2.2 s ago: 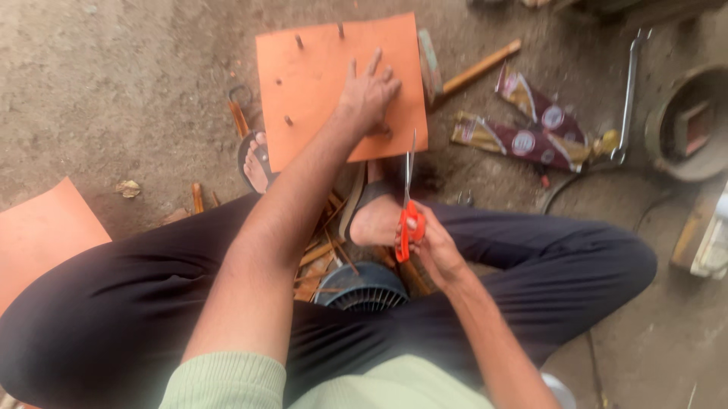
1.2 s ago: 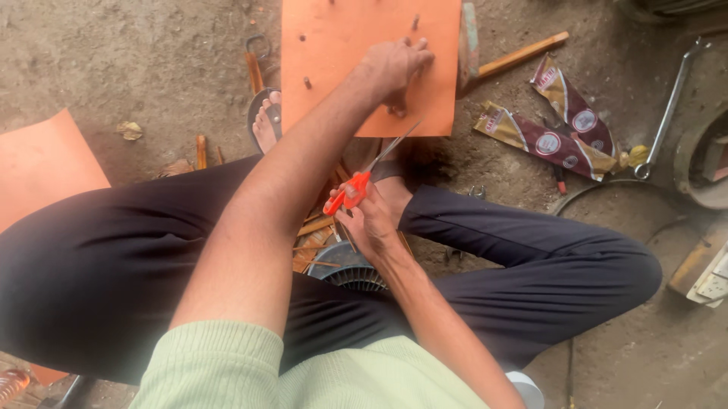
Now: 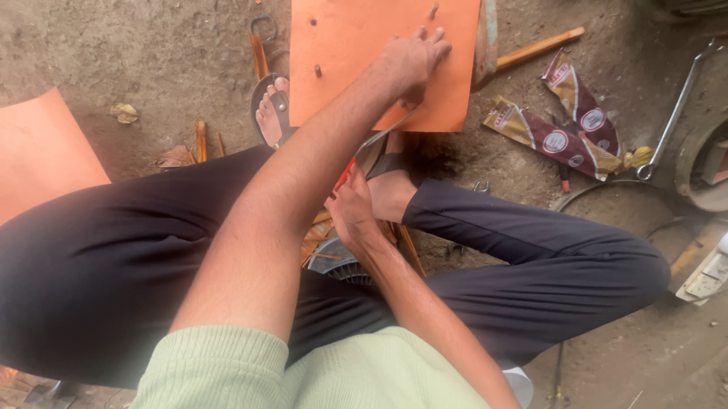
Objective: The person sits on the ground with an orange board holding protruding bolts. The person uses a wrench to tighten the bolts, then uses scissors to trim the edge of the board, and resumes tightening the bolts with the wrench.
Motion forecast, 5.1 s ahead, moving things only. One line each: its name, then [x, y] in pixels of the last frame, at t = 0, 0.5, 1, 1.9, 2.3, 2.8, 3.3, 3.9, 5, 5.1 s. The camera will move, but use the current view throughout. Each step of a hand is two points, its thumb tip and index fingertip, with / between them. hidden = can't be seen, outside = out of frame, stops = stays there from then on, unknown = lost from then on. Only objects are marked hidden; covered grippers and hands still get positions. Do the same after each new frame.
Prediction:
red-handled scissors: [353, 162] [381, 133] [366, 144] [371, 150] [377, 147] [384, 147] [393, 149] [401, 145] [424, 134] [423, 133]
left hand: [402, 105]/[441, 51] [403, 106]/[441, 52] [402, 106]/[441, 53] [399, 105]/[440, 52] [399, 106]/[441, 49] [398, 106]/[440, 49] [399, 105]/[439, 52] [398, 105]/[439, 51] [407, 95]/[426, 59] [407, 94]/[426, 59]
right hand: [327, 173]/[333, 153] [317, 160]/[321, 152] [334, 158]/[339, 147] [352, 155]/[361, 145] [362, 154]/[368, 145] [374, 152]/[376, 148] [383, 157]/[385, 150] [389, 152]/[392, 144] [413, 143]/[416, 132] [414, 142]/[417, 132]

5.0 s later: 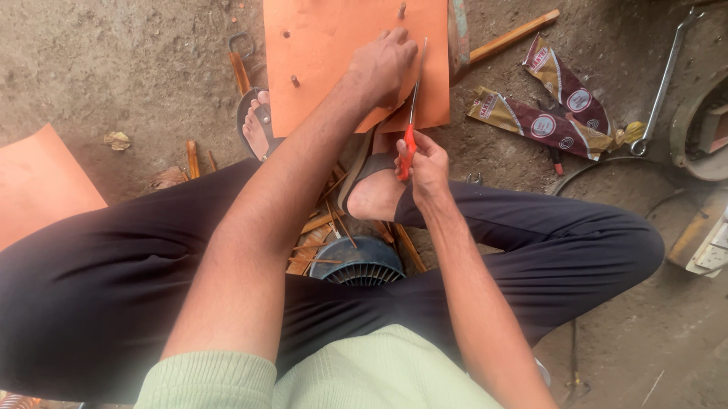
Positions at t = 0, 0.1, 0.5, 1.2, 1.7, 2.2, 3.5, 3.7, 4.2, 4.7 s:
red-handled scissors: [409, 132] [409, 131] [416, 125] [424, 114] [428, 108] [434, 101] [440, 87] [441, 79] [444, 73] [451, 55]
left hand: [389, 95]/[404, 58] [389, 93]/[404, 57] [389, 93]/[404, 57] [395, 93]/[407, 54] [393, 92]/[407, 56] [395, 93]/[409, 57] [393, 106]/[411, 39] stops
right hand: [399, 141]/[403, 131] [400, 140]/[404, 130] [406, 136]/[411, 125] [416, 128]/[417, 121] [422, 123]/[423, 117] [428, 118]/[429, 110] [435, 103]/[435, 95] [438, 95]/[439, 90] [443, 87]/[444, 83] [451, 71]/[454, 64]

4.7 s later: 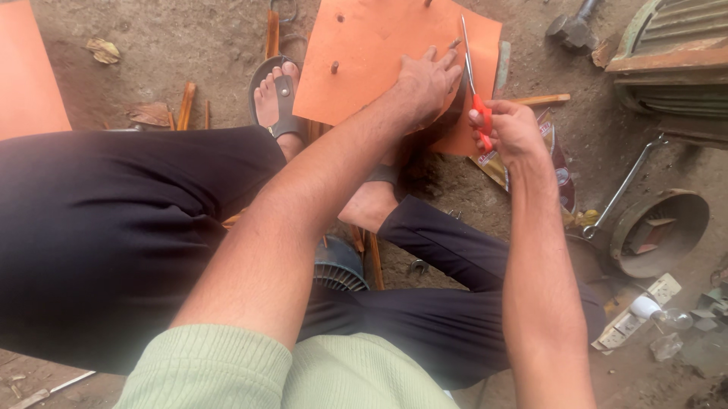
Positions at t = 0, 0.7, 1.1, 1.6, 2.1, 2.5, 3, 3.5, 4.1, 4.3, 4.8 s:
red-handled scissors: [477, 100] [483, 88] [483, 82] [486, 80] [489, 71] [486, 67] [494, 64] [491, 58] [498, 51] [591, 27] outside
left hand: [413, 122]/[450, 70] [427, 118]/[453, 74] [435, 114]/[453, 74] [429, 119]/[452, 74] [444, 105]/[454, 76] [447, 103]/[457, 74] [446, 108]/[461, 72] [454, 109]/[464, 72] [454, 104]/[463, 73] [459, 91]/[463, 73] [449, 102]/[455, 78]
right hand: [473, 114]/[475, 108] [478, 101]/[484, 95] [480, 95]/[486, 90] [483, 95]/[491, 86] [484, 87]/[492, 74] [485, 79]/[489, 77] [493, 80]/[497, 69] [496, 67]/[495, 71] [497, 66]/[501, 56] [572, 52]/[604, 13] [524, 8]/outside

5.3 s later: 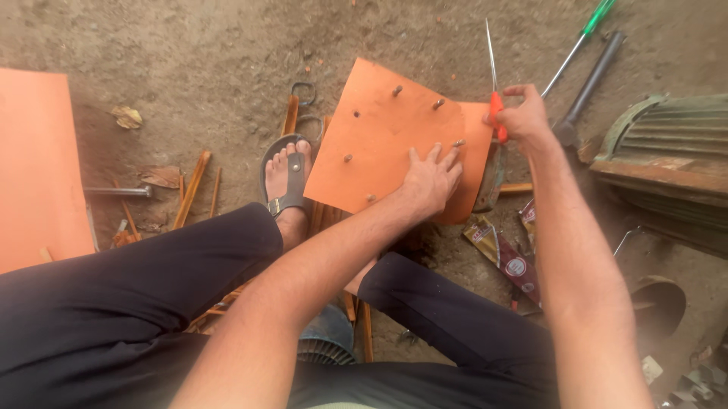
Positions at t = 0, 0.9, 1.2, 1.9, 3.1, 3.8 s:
red-handled scissors: [496, 100] hidden hidden [510, 158] [508, 151] [491, 190]
curved orange sheet offcut: [475, 153] [549, 162] [569, 165] stops
left hand: [445, 191]/[456, 164] [423, 187]/[442, 159] [414, 197]/[448, 140] [411, 208]/[441, 146] [413, 209]/[444, 143] [413, 206]/[447, 140]

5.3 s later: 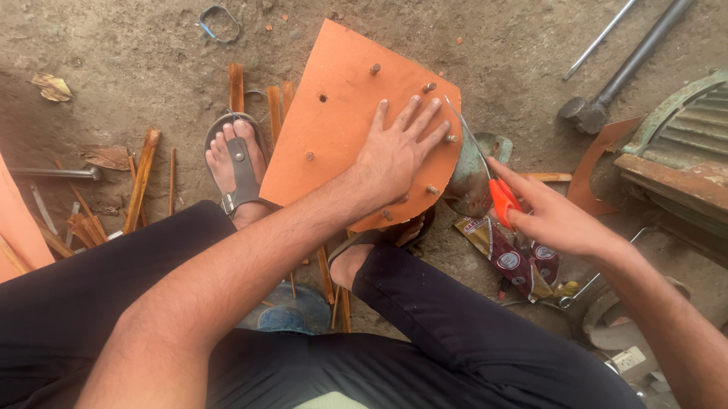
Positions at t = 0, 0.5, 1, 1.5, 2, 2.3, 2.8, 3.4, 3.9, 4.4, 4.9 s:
red-handled scissors: [495, 184] [501, 180] [487, 157] [482, 158] [490, 159] [483, 137] [486, 133] [488, 174] [482, 165] [485, 160] [491, 143]
left hand: [397, 190]/[444, 121] [398, 188]/[446, 121] [400, 184]/[448, 118] [402, 181]/[447, 118] [398, 186]/[446, 118] [397, 190]/[446, 119] [404, 177]/[448, 117] [400, 188]/[448, 118] [400, 179]/[445, 119] stops
right hand: [506, 215]/[493, 158] [497, 211]/[493, 158] [484, 181]/[482, 139] [480, 183]/[480, 139] [489, 178]/[485, 144] [483, 156]/[475, 126] [485, 156]/[481, 121] [482, 197]/[487, 151] [478, 189]/[481, 144] [479, 183]/[481, 141] [487, 169]/[482, 126]

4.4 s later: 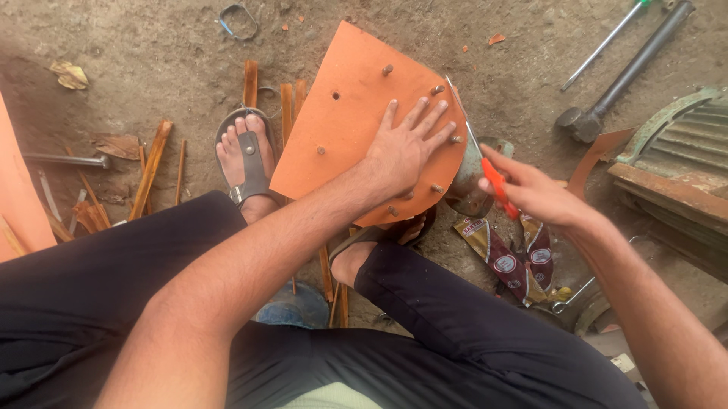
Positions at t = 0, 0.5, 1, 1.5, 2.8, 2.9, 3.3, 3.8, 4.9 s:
red-handled scissors: [486, 164] [492, 147] [490, 135] [490, 128] [454, 73] [455, 69] [463, 59] [460, 45] [456, 39]
left hand: [405, 181]/[451, 122] [406, 181]/[452, 122] [403, 183]/[452, 122] [402, 200]/[452, 125] [403, 206]/[419, 105] [404, 205]/[420, 104] [406, 204]/[424, 102] [414, 204]/[430, 106] [416, 205]/[433, 107]
right hand: [481, 185]/[483, 146] [488, 171]/[484, 132] [491, 160]/[484, 121] [494, 155]/[483, 116] [472, 95]/[448, 69] [470, 91]/[446, 66] [478, 81]/[453, 56] [479, 64]/[453, 43] [492, 35]/[448, 31]

